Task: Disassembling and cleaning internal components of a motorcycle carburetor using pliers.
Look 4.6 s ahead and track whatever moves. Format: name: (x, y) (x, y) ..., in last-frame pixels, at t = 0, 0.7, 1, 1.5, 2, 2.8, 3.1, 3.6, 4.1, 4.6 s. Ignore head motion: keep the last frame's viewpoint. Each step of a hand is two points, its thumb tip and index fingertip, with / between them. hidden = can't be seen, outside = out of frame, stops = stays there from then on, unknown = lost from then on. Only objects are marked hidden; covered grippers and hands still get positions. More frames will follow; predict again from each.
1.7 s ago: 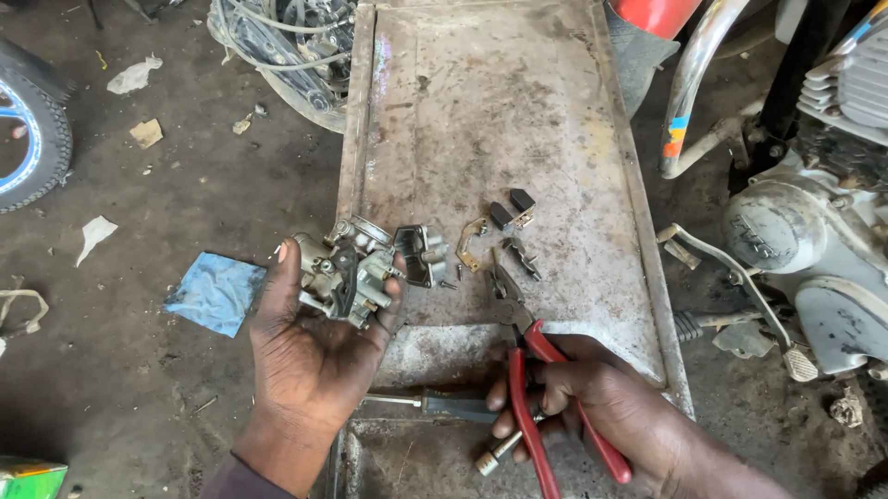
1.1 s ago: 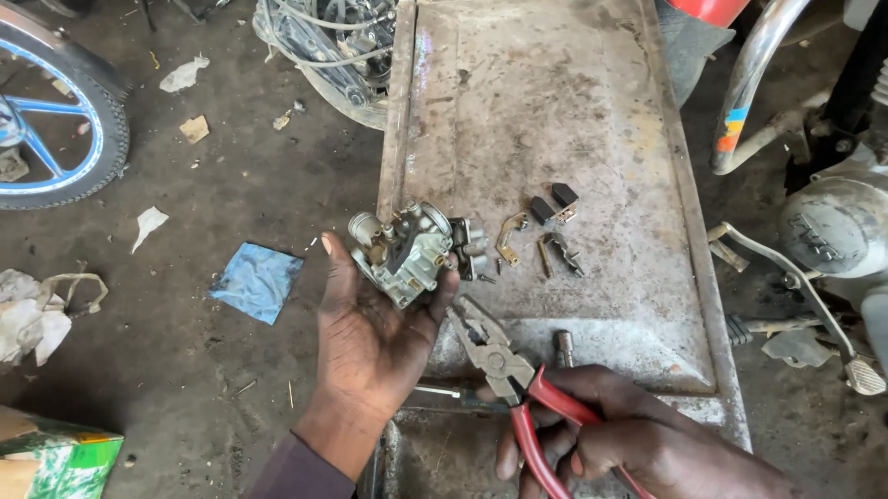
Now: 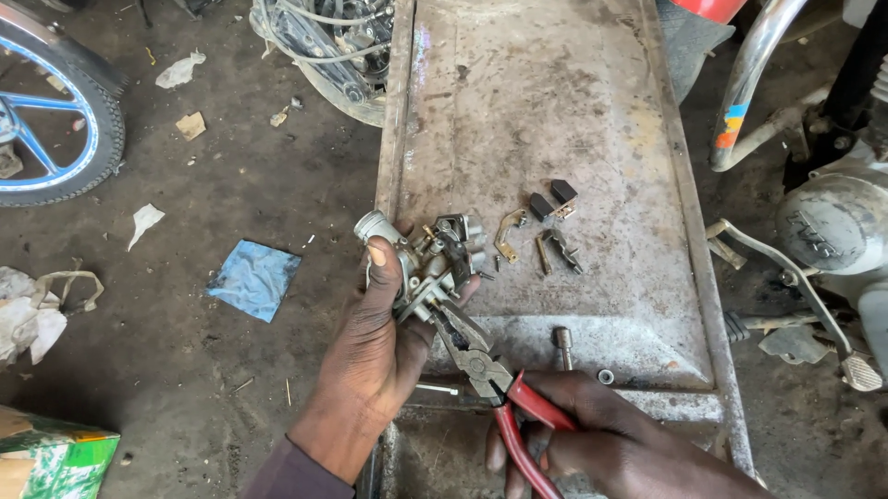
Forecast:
left hand: (381, 244)/(412, 232) (406, 249)/(425, 231) (403, 249)/(423, 230) (400, 251)/(420, 235) (400, 253)/(416, 235) (403, 248)/(432, 232) (400, 247)/(435, 230) stops
right hand: outside/(528, 478) (499, 434)/(469, 415) (499, 441)/(473, 432) (500, 449)/(477, 426) (494, 448)/(479, 438) (486, 441)/(473, 442) (477, 449)/(486, 456) (511, 470)/(471, 459) (491, 438)/(453, 458) (474, 447)/(490, 450)

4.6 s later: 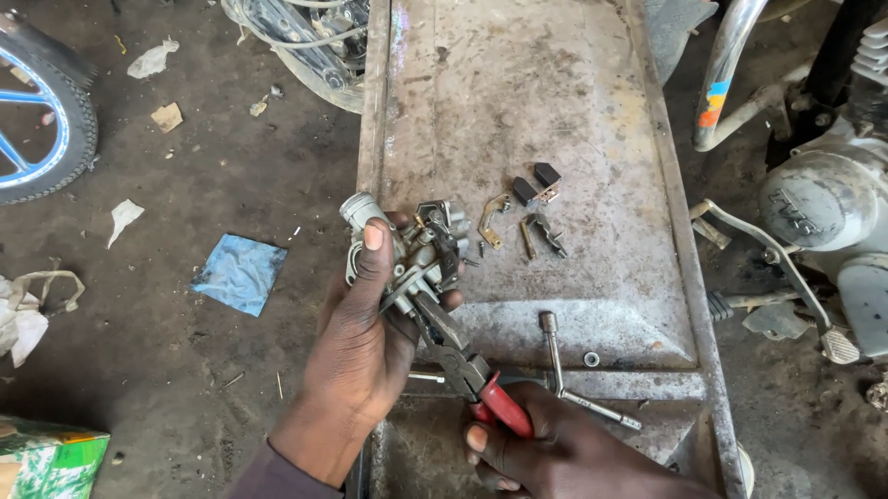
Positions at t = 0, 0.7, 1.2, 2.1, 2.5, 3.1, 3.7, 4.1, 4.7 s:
gray metal carburetor body: (404, 258) (407, 256) (414, 255) (409, 256) (375, 250) stops
red-handled pliers: (479, 385) (482, 391) (482, 386) (482, 376) (461, 359) (469, 367) stops
left hand: (376, 233)/(413, 222) (370, 234)/(412, 224) (392, 234)/(416, 223) (388, 237)/(410, 225) (373, 235)/(380, 224) (388, 235)/(391, 221) (402, 235)/(384, 218) (406, 238)/(383, 222) (394, 233)/(389, 220)
right hand: (464, 434)/(480, 436) (492, 450)/(448, 474) (466, 424)/(466, 452) (488, 425)/(458, 387) (505, 456)/(455, 399) (537, 483)/(459, 459) (536, 475)/(494, 455) (521, 451)/(494, 432) (474, 410)/(458, 421)

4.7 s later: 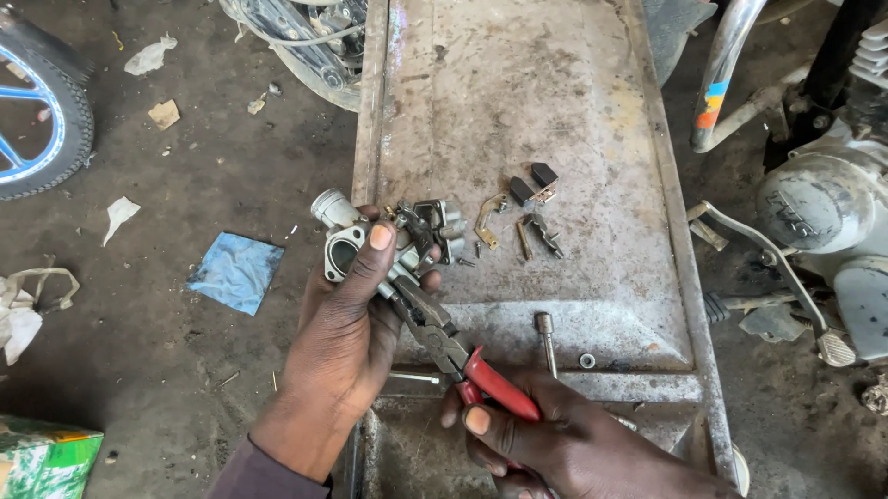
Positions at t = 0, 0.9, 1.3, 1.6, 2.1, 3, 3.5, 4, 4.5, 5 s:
red-handled pliers: (459, 366) (465, 381) (457, 397) (455, 399) (457, 395) (460, 378) (457, 389) (462, 374) (456, 388) (461, 374)
left hand: (386, 233)/(381, 219) (372, 232)/(394, 210) (368, 230)/(394, 205) (377, 230)/(395, 210) (376, 232)/(396, 212) (380, 232)/(389, 206) (381, 235)/(393, 210) (386, 235)/(387, 213) (382, 233)/(391, 214) (392, 240)/(391, 210)
right hand: (466, 413)/(450, 423) (476, 440)/(454, 436) (478, 451)/(440, 441) (481, 452)/(424, 450) (479, 459)/(450, 455) (479, 432)/(454, 418) (480, 437)/(433, 448) (471, 428)/(486, 442) (474, 457)/(438, 446) (478, 435)/(460, 388)

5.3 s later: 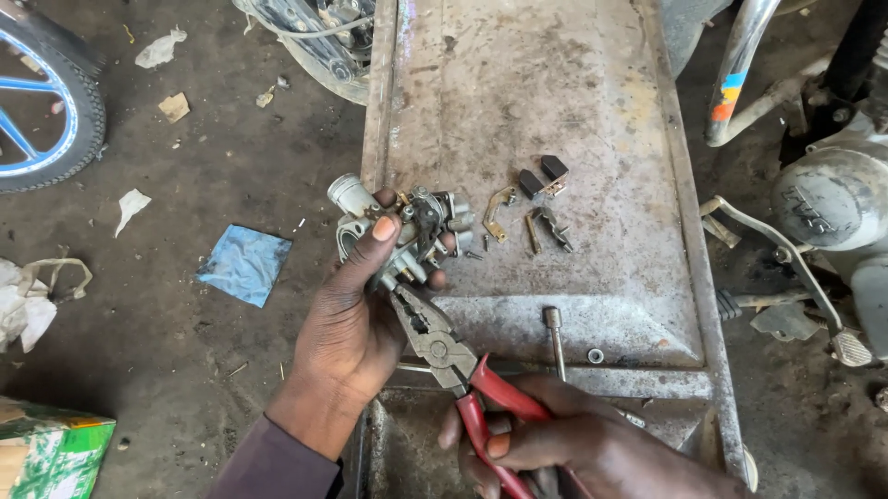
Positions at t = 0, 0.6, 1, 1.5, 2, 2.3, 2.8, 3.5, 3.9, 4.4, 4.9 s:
red-handled pliers: (463, 378) (476, 351) (477, 347) (472, 360) (476, 352) (467, 368) (470, 360) (478, 357) (477, 356) (482, 356) (474, 359)
left hand: (392, 222)/(403, 202) (412, 206)/(420, 199) (414, 209)/(413, 195) (395, 206)/(408, 195) (412, 208)/(404, 193) (396, 205)/(402, 185) (405, 207)/(399, 189) (411, 208)/(408, 196) (405, 204)/(412, 196) (412, 213)/(408, 203) (401, 214)/(390, 188)
right hand: (485, 450)/(467, 442) (495, 420)/(462, 401) (482, 401)/(469, 373) (489, 418)/(451, 418) (490, 413)/(489, 342) (481, 431)/(449, 414) (475, 425)/(459, 411) (505, 435)/(481, 419) (495, 432)/(479, 426) (506, 431)/(509, 339) (508, 443)/(488, 349)

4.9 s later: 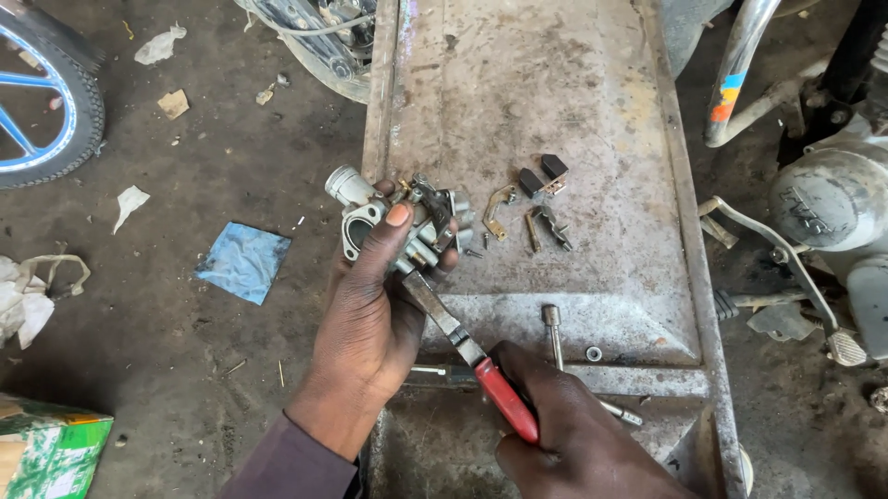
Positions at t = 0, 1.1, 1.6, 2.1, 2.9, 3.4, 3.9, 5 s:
gray metal carburetor body: (393, 223) (411, 225) (414, 225) (410, 228) (398, 219) (404, 209) (399, 216) (407, 218)
red-handled pliers: (476, 358) (474, 383) (473, 375) (481, 370) (478, 375) (483, 368) (479, 375) (479, 383)
left hand: (405, 213)/(394, 187) (404, 218)/(415, 193) (408, 215)/(417, 189) (408, 219)/(412, 197) (385, 219)/(395, 178) (387, 219)/(394, 171) (387, 215)/(399, 172) (375, 211)/(418, 190)
right hand: (509, 441)/(490, 348) (515, 482)/(436, 441) (474, 431)/(472, 429) (488, 437)/(465, 433) (499, 458)/(455, 437) (528, 467)/(467, 437) (550, 473)/(461, 450) (547, 481)/(441, 438)

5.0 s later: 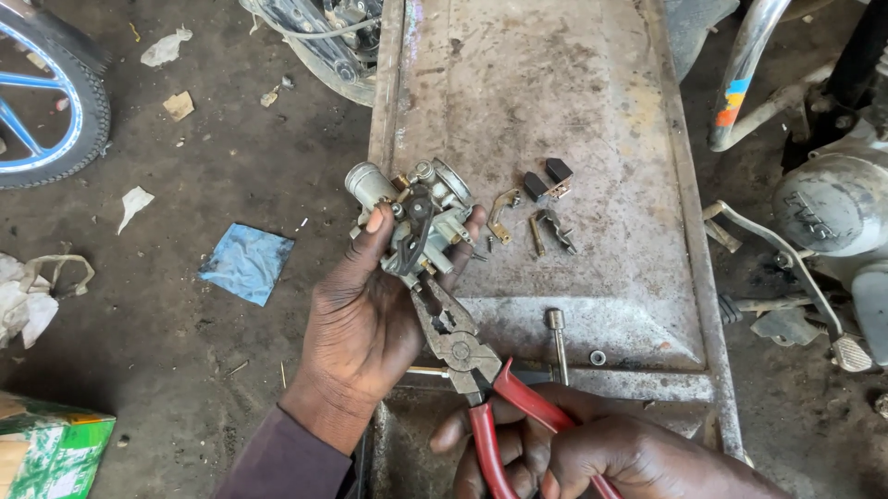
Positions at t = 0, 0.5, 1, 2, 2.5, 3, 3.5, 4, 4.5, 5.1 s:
left hand: (381, 213)/(424, 192) (380, 217)/(410, 198) (397, 223)/(414, 186) (389, 219)/(409, 190) (397, 221)/(405, 194) (387, 222)/(404, 197) (385, 220)/(400, 196) (382, 219)/(402, 196) (392, 223)/(410, 198) (388, 225)/(410, 199)
right hand: (553, 486)/(445, 442) (566, 495)/(457, 458) (513, 470)/(459, 445) (553, 470)/(471, 457) (540, 470)/(464, 435) (539, 476)/(479, 475) (525, 486)/(483, 488) (530, 482)/(460, 451) (537, 469)/(456, 438) (567, 472)/(457, 458)

